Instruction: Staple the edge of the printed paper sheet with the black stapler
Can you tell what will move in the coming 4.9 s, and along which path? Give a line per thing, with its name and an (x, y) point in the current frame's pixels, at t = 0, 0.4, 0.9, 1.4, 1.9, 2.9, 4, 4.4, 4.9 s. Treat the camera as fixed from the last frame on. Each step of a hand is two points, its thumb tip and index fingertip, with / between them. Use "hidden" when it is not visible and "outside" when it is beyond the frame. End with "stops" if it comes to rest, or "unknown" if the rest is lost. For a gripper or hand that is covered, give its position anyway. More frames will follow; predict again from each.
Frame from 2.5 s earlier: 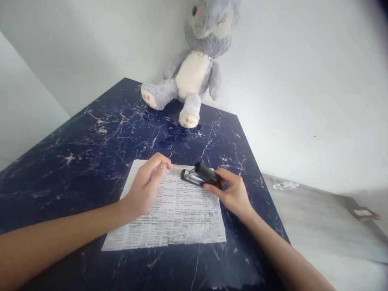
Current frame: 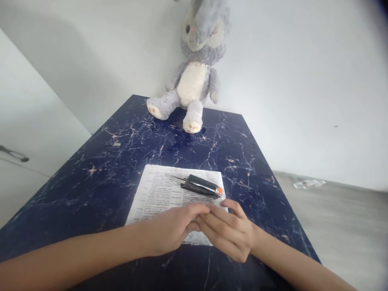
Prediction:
left hand: (199, 226)/(215, 212) (180, 192)/(189, 189) (111, 147)/(114, 139) (132, 144)/(134, 145) (178, 178)/(180, 178) (175, 175)/(174, 170) (178, 180)/(189, 173) (179, 179)/(185, 178) (180, 181)/(182, 183)
right hand: (205, 226)/(201, 228) (225, 194)/(220, 196) (247, 161)/(247, 162) (244, 161)/(241, 159) (210, 192)/(205, 183) stops

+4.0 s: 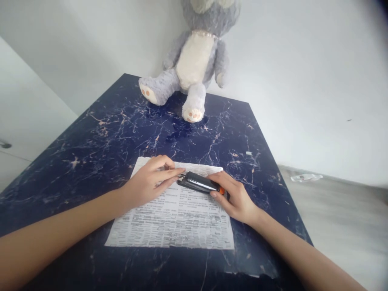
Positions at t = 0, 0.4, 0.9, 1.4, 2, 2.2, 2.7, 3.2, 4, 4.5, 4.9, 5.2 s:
black stapler: (201, 184) (200, 182) (201, 183) (199, 183) (191, 195) (188, 200) (242, 185) (228, 185) (228, 185) (188, 183) (241, 177) (230, 179)
printed paper sheet: (175, 205) (175, 205) (175, 205) (175, 205) (175, 205) (165, 212) (226, 194) (208, 199) (208, 199) (167, 195) (163, 183) (166, 183)
left hand: (174, 176)/(187, 170) (175, 175)/(183, 174) (177, 177)/(179, 179) (168, 188)/(182, 187) (181, 213)/(186, 186) (179, 196)/(178, 178) (167, 163)/(166, 170) (155, 174)/(158, 182) (174, 223)/(181, 226) (173, 184)/(185, 174) (179, 184)/(179, 160) (180, 196)/(197, 182)
right hand: (211, 192)/(205, 181) (211, 192)/(205, 181) (211, 192)/(205, 181) (216, 185)/(209, 180) (201, 207)/(195, 195) (201, 212)/(198, 200) (266, 182)/(252, 179) (222, 163)/(223, 143) (181, 162)/(180, 141) (196, 196)/(189, 180) (247, 182)/(240, 171) (233, 181)/(224, 170)

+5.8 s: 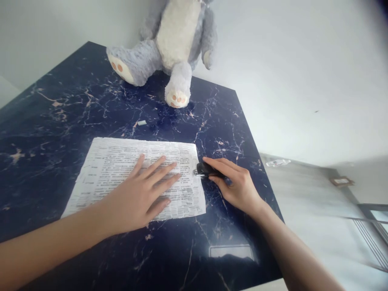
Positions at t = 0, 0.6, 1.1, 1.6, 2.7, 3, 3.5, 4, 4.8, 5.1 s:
black stapler: (210, 171) (213, 172) (213, 172) (209, 172) (179, 176) (179, 179) (176, 178) (182, 181) (183, 182) (190, 185)
left hand: (169, 200)/(186, 177) (166, 199)/(182, 178) (167, 199)/(183, 177) (167, 199)/(182, 178) (138, 151)/(150, 155) (139, 152)/(154, 156) (134, 149)/(153, 152) (158, 163)/(166, 159) (137, 160)/(145, 174) (159, 181)/(163, 185)
right hand: (215, 174)/(203, 159) (217, 174)/(206, 164) (215, 175)/(202, 166) (216, 176)/(195, 168) (189, 196)/(182, 175) (197, 192)/(189, 183) (181, 200)/(180, 176) (201, 202)/(183, 218) (189, 191)/(197, 187) (196, 198)/(201, 192)

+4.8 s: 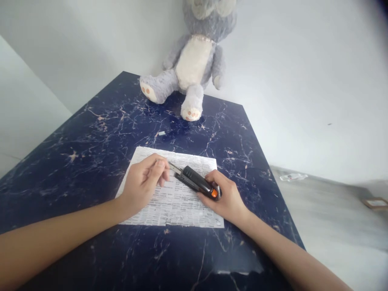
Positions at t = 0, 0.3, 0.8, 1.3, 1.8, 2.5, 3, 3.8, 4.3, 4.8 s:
black stapler: (198, 183) (203, 187) (205, 188) (205, 188) (205, 188) (200, 187) (199, 189) (200, 190) (201, 189) (198, 203)
left hand: (164, 160)/(168, 172) (180, 178)/(182, 182) (195, 240)/(188, 232) (159, 145)/(163, 131) (156, 146)/(161, 143) (173, 173)/(187, 164) (179, 176)/(191, 170) (181, 183)/(187, 179) (179, 183)/(187, 177) (185, 197)/(193, 185)
right hand: (202, 193)/(209, 188) (208, 199)/(213, 193) (192, 236)/(188, 234) (236, 153)/(233, 150) (235, 167)/(230, 167) (204, 194)/(199, 183) (203, 196)/(197, 184) (203, 196)/(198, 184) (204, 196)/(200, 184) (197, 207)/(192, 197)

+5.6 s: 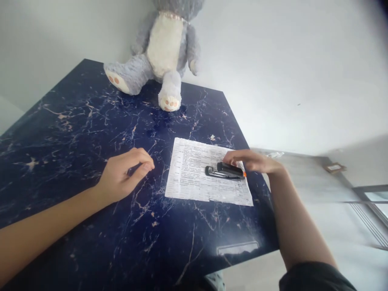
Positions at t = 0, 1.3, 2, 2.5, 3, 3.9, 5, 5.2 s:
black stapler: (226, 171) (186, 187) (223, 153) (227, 166) (233, 166) (232, 173) (216, 168) (212, 169)
printed paper sheet: (207, 171) (166, 191) (173, 189) (171, 186) (170, 185) stops
left hand: (148, 164)/(152, 171) (159, 185)/(164, 186) (151, 162)/(157, 160) (146, 158)/(153, 158) (144, 159)/(153, 157) (148, 158)/(155, 157) stops
right hand: (243, 166)/(224, 165) (175, 169)/(167, 149) (223, 160)/(224, 153) (229, 171)/(224, 164) (233, 170)/(228, 161) (233, 177)/(223, 172) (213, 174)/(207, 163) (210, 174)/(204, 166)

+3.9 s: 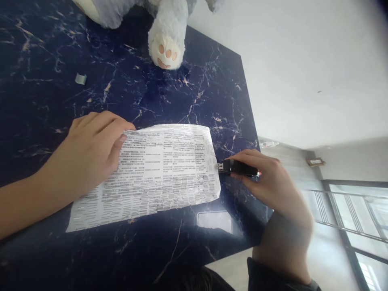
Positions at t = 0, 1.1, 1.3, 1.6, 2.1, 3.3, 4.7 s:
black stapler: (238, 168) (220, 161) (215, 162) (212, 161) (223, 161) (166, 163) (164, 168)
printed paper sheet: (153, 171) (152, 173) (152, 173) (152, 173) (155, 173) (153, 179) (134, 193)
left hand: (123, 135)/(136, 135) (123, 138)/(137, 136) (122, 138)/(138, 136) (120, 139)/(138, 137) (121, 139)/(138, 131) (104, 117)/(132, 122) (115, 165)/(140, 158)
right hand: (236, 172)/(225, 164) (214, 168)/(208, 152) (210, 166)/(203, 155) (209, 165)/(204, 158) (224, 165)/(211, 155) (189, 182)/(172, 156) (161, 181)/(152, 162)

